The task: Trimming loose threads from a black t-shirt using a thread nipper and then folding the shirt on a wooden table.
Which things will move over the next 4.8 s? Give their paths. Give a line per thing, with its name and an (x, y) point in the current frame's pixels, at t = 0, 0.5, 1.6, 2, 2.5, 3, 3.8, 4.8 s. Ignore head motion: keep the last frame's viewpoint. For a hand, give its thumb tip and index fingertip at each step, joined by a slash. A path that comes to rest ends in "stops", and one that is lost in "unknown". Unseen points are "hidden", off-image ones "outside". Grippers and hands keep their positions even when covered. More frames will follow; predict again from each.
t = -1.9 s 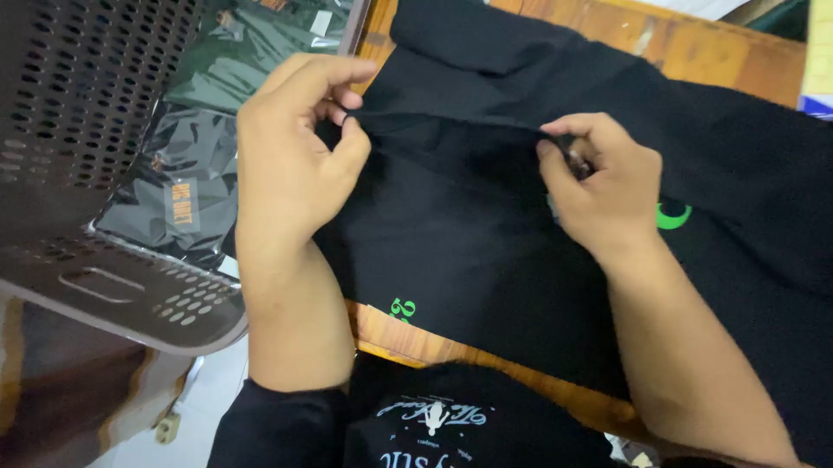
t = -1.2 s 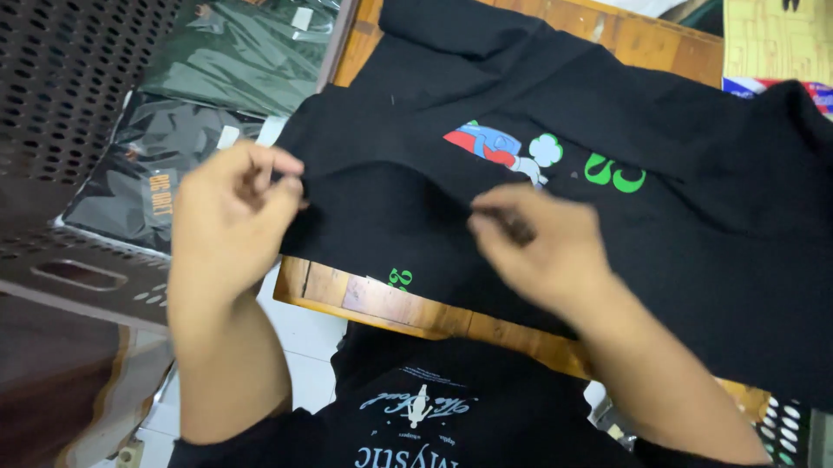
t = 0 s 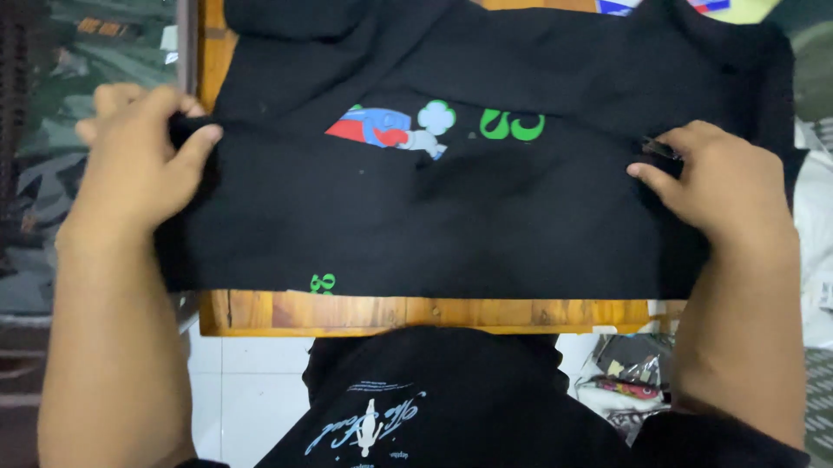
black t-shirt with cartoon print: (475, 156) (477, 157) (415, 165) (420, 165) (463, 161) (463, 154) (459, 163) (447, 163)
black thread nipper: (660, 153) (685, 159) (369, 279) (405, 230) (557, 129) (535, 160) (418, 211) (418, 199)
left hand: (215, 135)/(198, 120) (162, 132)/(145, 128) (142, 246)/(126, 222) (224, 226)/(223, 200) (348, 203)/(348, 194) (328, 216)/(342, 204) (177, 162)/(141, 132) (152, 175)/(142, 125)
right hand: (635, 170)/(660, 144) (658, 165)/(679, 154) (368, 279)/(351, 257) (410, 236)/(394, 218) (537, 139)/(536, 112) (534, 165)/(527, 149) (411, 215)/(396, 184) (388, 202)/(389, 175)

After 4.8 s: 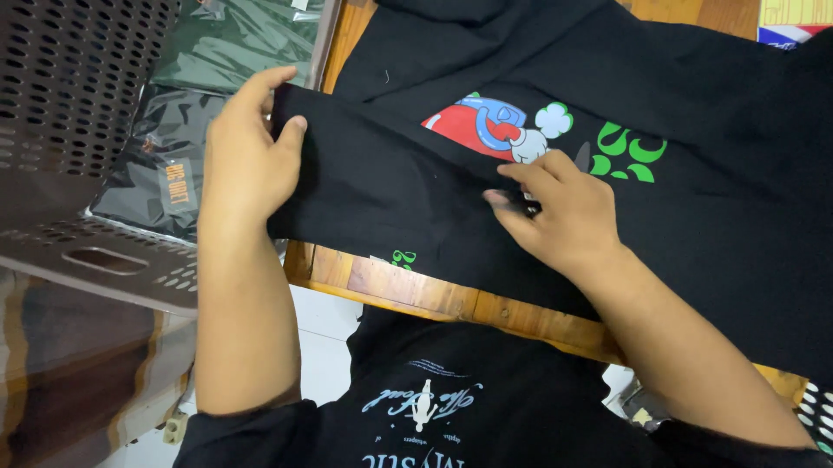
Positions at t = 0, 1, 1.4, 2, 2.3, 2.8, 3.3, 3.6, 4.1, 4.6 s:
black t-shirt with cartoon print: (573, 169) (573, 172) (578, 168) (590, 164) (591, 162) (600, 159) (592, 167) (558, 164) (495, 161) (466, 130)
black thread nipper: (526, 199) (525, 158) (502, 194) (685, 199) (705, 223) (662, 250) (669, 243) (524, 248) (346, 94) (362, 68)
left hand: (293, 122)/(295, 73) (270, 97)/(267, 91) (273, 139)/(272, 134) (472, 194)/(470, 135) (476, 191)/(469, 128) (514, 242)/(527, 177) (484, 240)/(487, 173) (379, 235)/(375, 203) (260, 151)/(269, 165) (258, 218)/(278, 194)
right hand: (493, 194)/(503, 168) (535, 164)/(517, 128) (503, 193)/(495, 170) (672, 197)/(672, 171) (718, 235)/(710, 177) (675, 266)/(668, 205) (678, 256)/(669, 196) (522, 238)/(498, 204) (339, 96)/(323, 88) (366, 95)/(353, 70)

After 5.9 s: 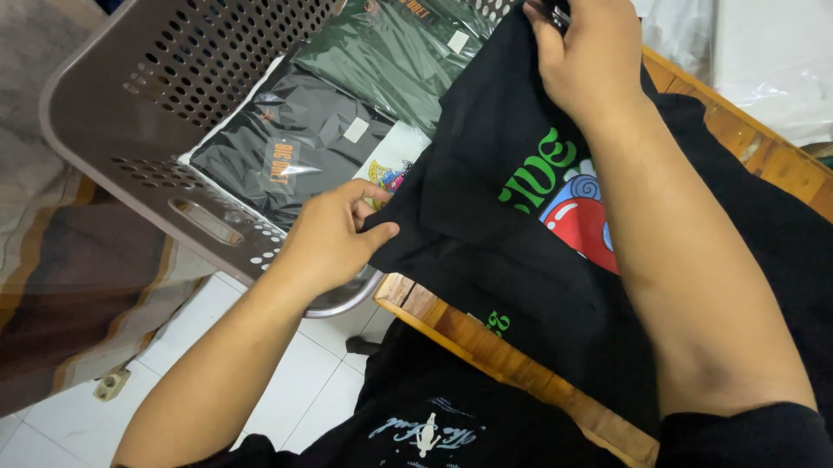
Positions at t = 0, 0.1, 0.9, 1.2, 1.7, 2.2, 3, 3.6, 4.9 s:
black t-shirt with cartoon print: (657, 254) (653, 257) (658, 279) (660, 278) (667, 273) (675, 279) (673, 273) (669, 281) (709, 294)
black thread nipper: (553, 13) (550, 18) (521, 188) (526, 182) (507, 224) (529, 178) (516, 225) (647, 279) (680, 375)
left hand: (394, 228)/(387, 206) (389, 223)/(385, 204) (451, 165)/(449, 158) (457, 144)/(453, 140) (429, 217)/(457, 182) (474, 181)/(483, 155) (463, 160)/(475, 149) (500, 190)/(518, 187) (583, 343)/(609, 274)
right hand: (537, 8)/outside (541, 20)/(549, 7) (495, 205)/(498, 188) (497, 205)/(503, 193) (485, 258)/(493, 213) (507, 183)/(527, 175) (516, 238)/(508, 192) (637, 281)/(628, 262) (678, 378)/(693, 332)

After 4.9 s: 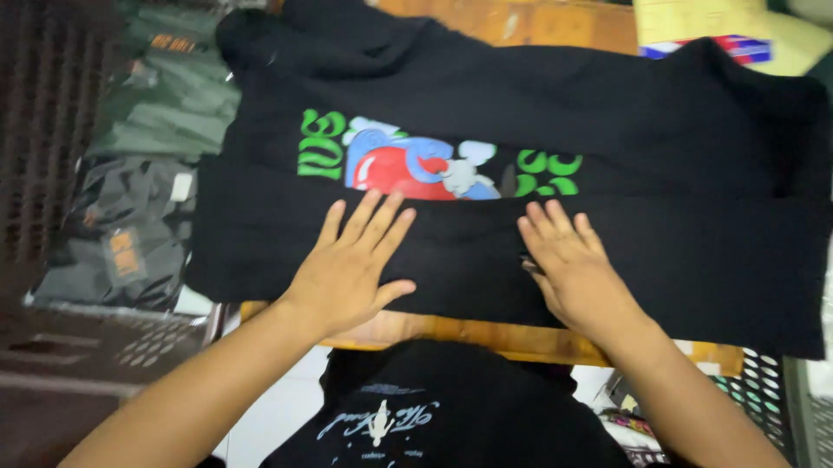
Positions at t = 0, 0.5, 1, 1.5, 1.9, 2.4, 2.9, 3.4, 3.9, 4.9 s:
black t-shirt with cartoon print: (508, 182) (535, 199) (529, 188) (552, 187) (559, 176) (593, 213) (585, 232) (540, 225) (547, 223) (538, 230)
black thread nipper: (531, 265) hidden hidden hidden hidden outside outside outside outside outside
left hand: (415, 285)/(408, 211) (492, 102)/(502, 52) (580, 128)/(579, 92) (463, 63)/(474, 21) (440, 28)/outside (350, 109)/(347, 74) (403, 246)/(375, 184) (695, 165)/(686, 143) (750, 155)/(736, 155) (485, 246)/(493, 228)
right hand: (534, 268)/(522, 222) outside (817, 85)/(812, 71) outside outside outside outside outside outside (822, 322)/(826, 303)

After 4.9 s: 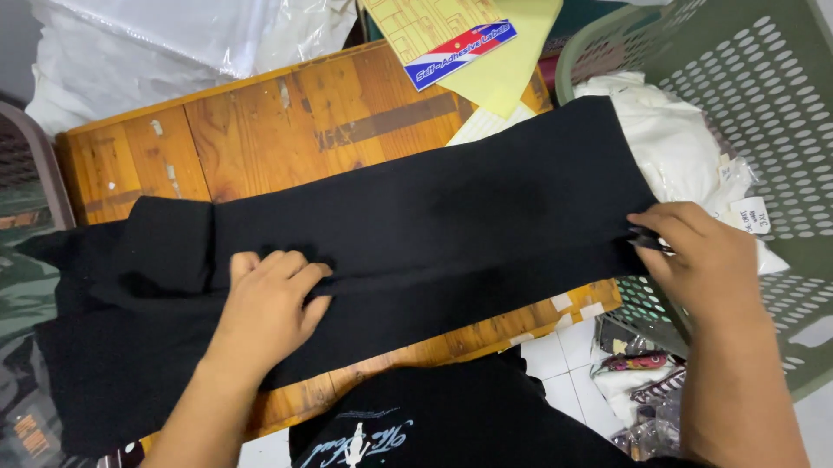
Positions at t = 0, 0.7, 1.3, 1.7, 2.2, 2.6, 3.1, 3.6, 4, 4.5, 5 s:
black t-shirt with cartoon print: (364, 260) (346, 270) (333, 271) (251, 313) (245, 294) (307, 280) (314, 280) (283, 296) (320, 278) (288, 288) (289, 292)
black thread nipper: (648, 239) (583, 245) (195, 230) (126, 287) (244, 369) (341, 321) (343, 310) (325, 272) (328, 170) (280, 293) (228, 405)
left hand: (323, 294)/(324, 275) (183, 344)/(177, 328) (130, 272)/(99, 252) (46, 361)/(5, 394) outside (84, 423)/(71, 442) (100, 441)/(58, 431) outside/(7, 383) (11, 269)/(1, 300) (43, 338)/(5, 310) outside
right hand: (641, 237)/(633, 220) (556, 256)/(540, 218) (165, 271)/(191, 225) (112, 305)/(49, 231) (246, 396)/(194, 353) (339, 317)/(317, 301) (342, 312)/(332, 302) (312, 275)/(305, 259) (317, 183)/(330, 168) (267, 311)/(260, 286) (239, 379)/(203, 383)

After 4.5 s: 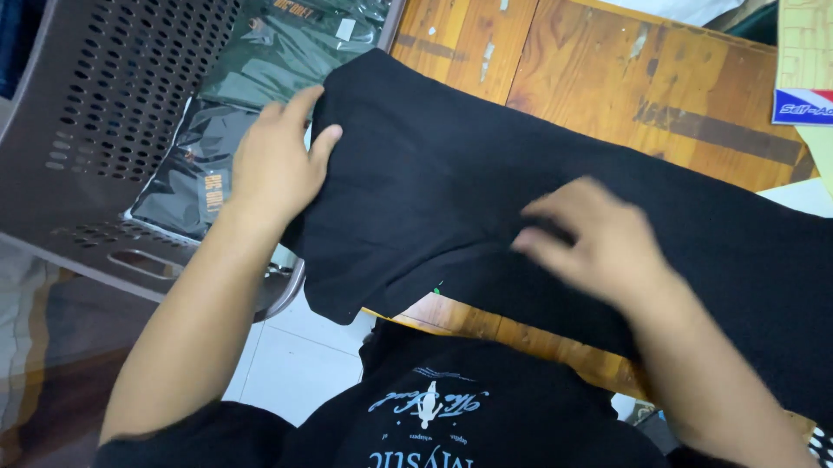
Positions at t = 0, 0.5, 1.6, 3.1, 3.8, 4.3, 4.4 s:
black t-shirt with cartoon print: (573, 234) (567, 237) (569, 241) (581, 238) (591, 241) (586, 232) (582, 230)
black thread nipper: (549, 231) (435, 292) (478, 282) (544, 250) (542, 145) (543, 160) (551, 172)
left hand: (335, 134)/(319, 90) (314, 321)/(289, 312) (303, 313)/(313, 292) (298, 158)/(309, 116) (385, 133)/(370, 80) (355, 98)/(336, 105) (339, 109)/(329, 121)
right hand: (526, 238)/(529, 212) (454, 278)/(426, 260) (479, 275)/(459, 261) (530, 262)/(531, 194) (510, 162)/(535, 132) (519, 159)/(537, 151) (520, 171)/(530, 146)

